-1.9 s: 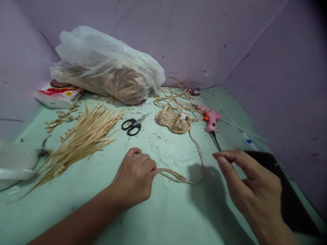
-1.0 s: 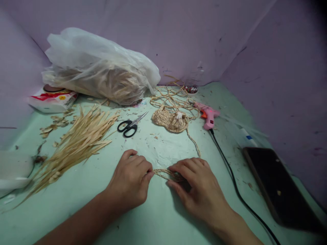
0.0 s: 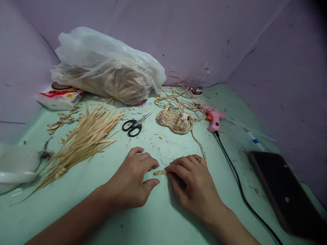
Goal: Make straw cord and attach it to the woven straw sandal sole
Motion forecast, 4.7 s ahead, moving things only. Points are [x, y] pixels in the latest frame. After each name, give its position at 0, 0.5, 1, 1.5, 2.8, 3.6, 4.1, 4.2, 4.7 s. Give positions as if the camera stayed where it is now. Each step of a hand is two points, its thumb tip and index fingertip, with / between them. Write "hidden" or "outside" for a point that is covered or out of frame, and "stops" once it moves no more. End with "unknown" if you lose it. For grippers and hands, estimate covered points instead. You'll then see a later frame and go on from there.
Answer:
twisted straw cord: [162, 172] [165, 172] [166, 172] [176, 175] [175, 175] [181, 176] [181, 176] [180, 176] [178, 175]
left hand: [156, 178]/[158, 171] [164, 173]/[164, 175] [164, 174]/[167, 173] [164, 173]/[166, 176] [165, 174]/[166, 175] [175, 175]/[179, 177] stops
right hand: [172, 173]/[166, 173] [173, 174]/[167, 172] [172, 174]/[169, 174] [189, 183]/[184, 174] [185, 178]/[181, 179] [187, 178]/[182, 178] [188, 179]/[183, 177] [188, 179]/[182, 178] [185, 179]/[180, 177]

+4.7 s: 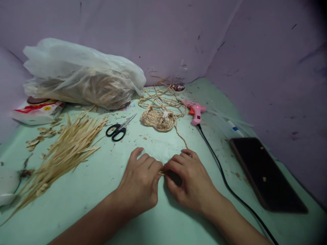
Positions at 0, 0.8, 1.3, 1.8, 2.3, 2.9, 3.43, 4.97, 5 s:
twisted straw cord: [162, 173] [161, 174] [157, 174] [152, 175] [154, 175] [157, 171] [159, 177] [162, 172] [162, 172]
pink hot glue gun: [196, 110] [196, 110] [196, 110] [196, 110] [196, 110] [196, 110] [196, 110] [204, 98] [206, 96]
left hand: [157, 174]/[161, 176] [155, 174]/[159, 172] [145, 181]/[150, 177] [143, 181]/[147, 179] [140, 181]/[140, 180] [142, 176]/[143, 179] [141, 171]/[142, 176] stops
right hand: [169, 176]/[164, 175] [167, 174]/[164, 176] [169, 176]/[165, 176] [161, 176]/[158, 175] [164, 179]/[162, 172] [170, 176]/[167, 167] [174, 187]/[182, 194] [199, 103]/[197, 103] [201, 103]/[199, 102]

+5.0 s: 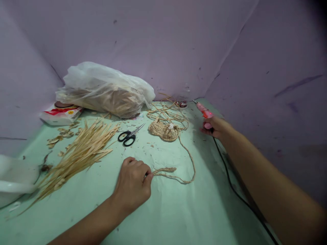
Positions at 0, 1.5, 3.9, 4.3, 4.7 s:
twisted straw cord: [168, 176] [159, 170] stops
pink hot glue gun: [206, 114] [194, 182] hidden [189, 183] [191, 182]
right hand: [201, 120]/[200, 118] [192, 200]/[186, 190] unknown

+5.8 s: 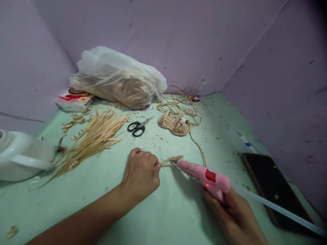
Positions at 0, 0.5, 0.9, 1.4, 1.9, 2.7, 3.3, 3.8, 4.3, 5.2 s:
twisted straw cord: [169, 161] [170, 160] [171, 161] [171, 161] [171, 161] [173, 164] [170, 168] [169, 165] [169, 167] [165, 169]
pink hot glue gun: [209, 180] [214, 179] [216, 180] [218, 179] [222, 179] [234, 143] [222, 119] [219, 124] stops
right hand: [206, 196]/[206, 199] [209, 194]/[212, 201] [210, 194]/[211, 199] [211, 192]/[210, 188] [213, 193]/[212, 188] [227, 156]/[226, 157] [219, 124]/[216, 123] [190, 161]/[194, 161] [183, 171]/[181, 164] [176, 172]/[167, 167]

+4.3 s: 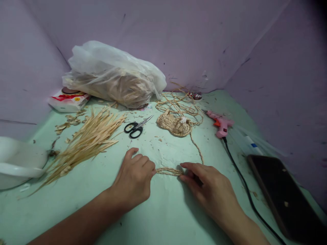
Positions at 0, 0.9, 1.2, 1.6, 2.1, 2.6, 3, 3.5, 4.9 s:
twisted straw cord: [168, 171] [164, 174] [164, 174] [164, 175] [172, 177] [175, 176] [175, 177] [176, 178] [173, 177]
left hand: [152, 169]/[153, 175] [153, 172]/[156, 177] [155, 173]/[156, 178] [159, 180]/[159, 172] [161, 177]/[162, 179] [163, 178]/[164, 176] [168, 174]/[170, 178] [170, 177]/[172, 178] [162, 176]/[168, 175]
right hand: [183, 176]/[181, 168] [175, 177]/[166, 172] [176, 179]/[167, 177] [175, 179]/[168, 177] [182, 187]/[178, 175] [185, 180]/[180, 178] [181, 182]/[177, 177] [183, 180]/[180, 182] [182, 184]/[178, 175]

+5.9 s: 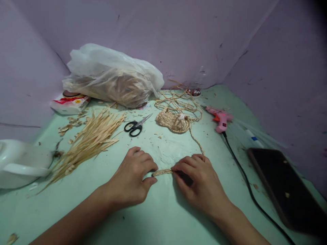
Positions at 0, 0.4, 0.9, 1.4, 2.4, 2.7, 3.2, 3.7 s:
twisted straw cord: [165, 171] [165, 170] [167, 171] [168, 170] [169, 171] [173, 174] stops
left hand: [154, 176]/[157, 174] [153, 168]/[155, 172] [153, 169]/[160, 172] [152, 169]/[158, 172] [160, 173]/[163, 170] [166, 170]/[169, 174] [166, 170]/[168, 174] [161, 170]/[168, 173]
right hand: [177, 173]/[171, 173] [178, 174]/[173, 173] [181, 174]/[178, 174] [182, 175]/[178, 175] [178, 174]/[175, 175] [178, 179]/[177, 175] [183, 177]/[178, 178] [182, 178]/[177, 179]

